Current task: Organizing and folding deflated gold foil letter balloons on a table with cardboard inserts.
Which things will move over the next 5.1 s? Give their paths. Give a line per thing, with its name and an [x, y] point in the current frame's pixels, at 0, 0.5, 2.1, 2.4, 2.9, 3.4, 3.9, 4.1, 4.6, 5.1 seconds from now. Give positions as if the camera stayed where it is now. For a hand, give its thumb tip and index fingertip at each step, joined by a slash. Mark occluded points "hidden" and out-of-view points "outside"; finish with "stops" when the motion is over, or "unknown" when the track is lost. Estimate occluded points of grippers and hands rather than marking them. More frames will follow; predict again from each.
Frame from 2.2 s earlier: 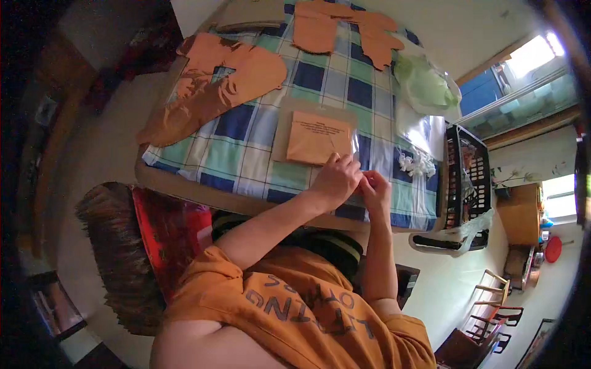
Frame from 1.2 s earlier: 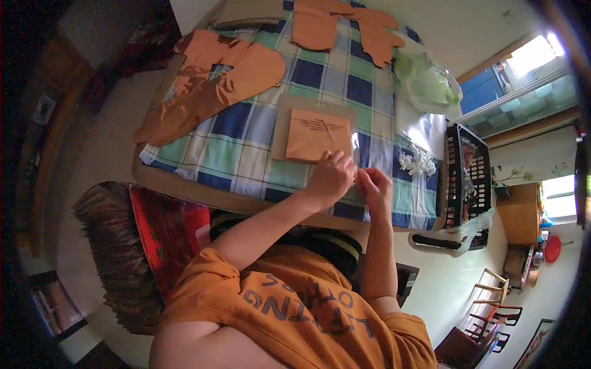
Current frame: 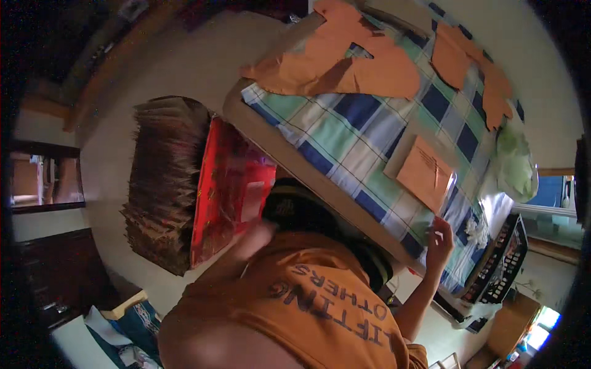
clear plastic bag with folded balloons: [422, 171] [416, 182] [413, 172] [441, 146] [137, 133] [152, 201] [156, 205] [141, 207] hidden hidden
left hand: [269, 230]/[267, 228] [374, 202]/[380, 192] [381, 177]/[387, 170] [230, 178]/[201, 166] [205, 173]/[170, 168] [216, 162]/[178, 163] [202, 178]/[173, 172] [210, 172]/[170, 174] [214, 181]/[185, 170] [142, 210]/[121, 214]
right hand: [431, 228]/[434, 220] [428, 229]/[430, 229] [450, 175]/[450, 172] [489, 154]/[490, 139] [198, 139]/[198, 113] [161, 216]/[151, 200] [156, 193]/[152, 186] [154, 211]/[153, 207] [154, 196]/[147, 186] [380, 126]/[377, 115]

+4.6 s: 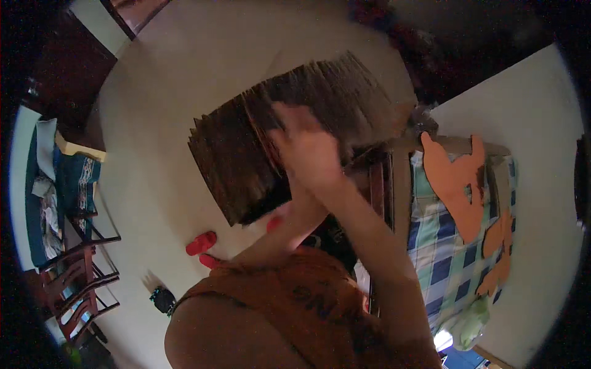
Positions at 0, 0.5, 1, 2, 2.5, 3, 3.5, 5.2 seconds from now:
rose-gold foil letter balloon with hole: [455, 184] [455, 184] [455, 184] [452, 181] [457, 184] [456, 155] [465, 71] [432, 287]
left hand: [343, 181]/[330, 147] [262, 130]/[237, 107] [225, 120]/[220, 121] [462, 222]/[459, 219] [468, 217]/[463, 212] [444, 122]/[444, 123] [481, 95]/[475, 90] [447, 293]/[462, 287]
right hand: [291, 135]/[294, 121] [439, 243]/[443, 236] [436, 251]/[436, 246] [464, 245]/[470, 233] [463, 239]/[469, 231] [455, 222]/[461, 214] [460, 230]/[468, 222] [479, 286]/[479, 288]

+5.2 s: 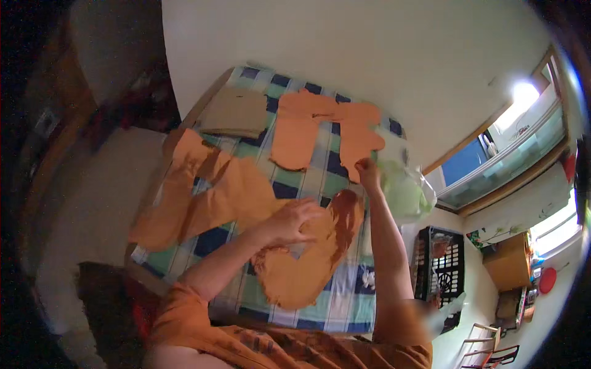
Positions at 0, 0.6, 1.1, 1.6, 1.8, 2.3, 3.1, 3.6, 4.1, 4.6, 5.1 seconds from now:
rose-gold foil letter balloon with hole: [305, 249] [312, 240] [312, 240] [300, 250] [285, 248] [277, 234] [277, 238] [268, 227] [275, 243] stops
rose-gold foil letter balloon with prongs: [359, 137] [354, 133] [404, 72] [372, 149] [325, 206] [307, 212] [316, 218] [311, 212] [301, 238] stops
left hand: [312, 244]/[319, 216] [347, 185]/[349, 159] [350, 184]/[345, 167] [286, 244]/[289, 228] [270, 254]/[274, 236] [270, 245]/[274, 225] [272, 257]/[277, 237] [275, 260]/[283, 240] [278, 188]/[281, 179] [278, 169]/[281, 159] [283, 150]/[279, 147]
right hand: [353, 165]/[356, 163] [351, 155]/[353, 155] [436, 75]/[430, 76] [362, 191]/[361, 187] [320, 257]/[321, 253] [305, 248]/[312, 233] [342, 186]/[356, 179] [295, 239]/[292, 221] [299, 179]/[297, 167] [301, 145]/[303, 149] [296, 145]/[296, 144]

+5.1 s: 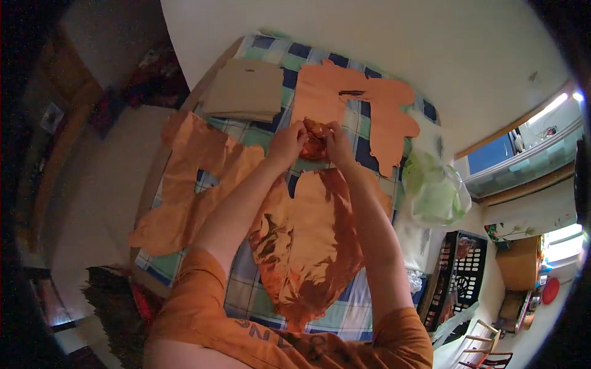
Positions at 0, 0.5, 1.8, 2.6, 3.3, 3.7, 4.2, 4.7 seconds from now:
rose-gold foil letter balloon with hole: [294, 240] [294, 240] [294, 240] [294, 240] [272, 229] [274, 231] [288, 259] [276, 231]
rose-gold foil L-shaped balloon: [318, 106] [379, 48] [405, 290] [392, 225] [318, 250] [319, 254] [325, 244] [330, 241]
left hand: [306, 134]/[301, 131] [310, 148]/[312, 135] [460, 234]/[462, 197] [478, 231]/[478, 164] [288, 300]/[296, 293] [282, 296]/[292, 292] [292, 303]/[303, 287] [324, 256]/[325, 229]
right hand: [322, 129]/[322, 127] [415, 59]/[415, 56] [525, 248]/[540, 203] [357, 241]/[359, 228] [355, 205]/[350, 182] [352, 219]/[357, 200] [352, 236]/[357, 221] [354, 237]/[359, 223]

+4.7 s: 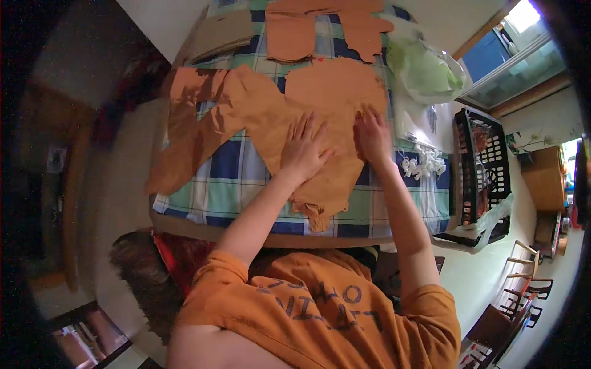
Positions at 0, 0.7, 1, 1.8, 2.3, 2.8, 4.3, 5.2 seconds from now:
rose-gold foil letter balloon with hole: [279, 134] [282, 139] [280, 141] [292, 126] [275, 130] [285, 128] [284, 118] [325, 155]
rose-gold foil L-shaped balloon: [331, 125] [333, 124] [331, 124] [341, 123] [320, 119] [327, 124] [324, 125] [325, 130]
left hand: [332, 149]/[325, 121] [333, 151]/[325, 123] [325, 141]/[316, 116] [333, 119]/[327, 97] [327, 119]/[321, 97] [331, 119]/[324, 98] [341, 90]/[342, 77] [324, 111]/[323, 93]
right hand: [358, 125]/[359, 111] [351, 149]/[352, 128] [342, 150]/[339, 129] [348, 94]/[348, 101] [331, 93]/[344, 84] [334, 92]/[335, 85] [333, 126]/[330, 104] [375, 129]/[383, 130]

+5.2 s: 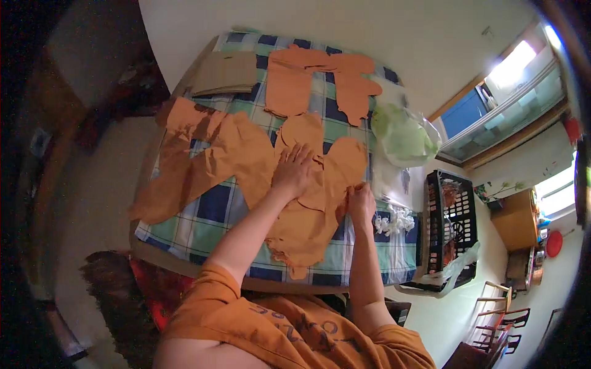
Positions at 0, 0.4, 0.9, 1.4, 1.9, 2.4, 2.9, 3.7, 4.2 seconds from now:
rose-gold foil letter balloon with hole: [305, 208] [306, 203] [304, 205] [298, 208] [294, 206] [295, 209] [295, 204] [286, 201] [299, 203]
rose-gold foil L-shaped balloon: [307, 184] [308, 181] [307, 183] [300, 196] [300, 197] [301, 201] [301, 198] [295, 198] [300, 200]
left hand: [309, 167]/[310, 150] [310, 167]/[310, 150] [309, 169]/[310, 152] [307, 167]/[306, 149] [306, 185]/[307, 168] [304, 185]/[306, 168] [303, 183]/[306, 167] [255, 163]/[255, 159] [305, 174]/[301, 160]
right hand: [353, 188]/[360, 189] [353, 183]/[358, 184] [329, 169]/[325, 155] [329, 179]/[319, 165] [327, 178]/[319, 166] [342, 232]/[325, 221] [333, 209]/[324, 192] [317, 183]/[315, 166] [316, 184]/[315, 167]

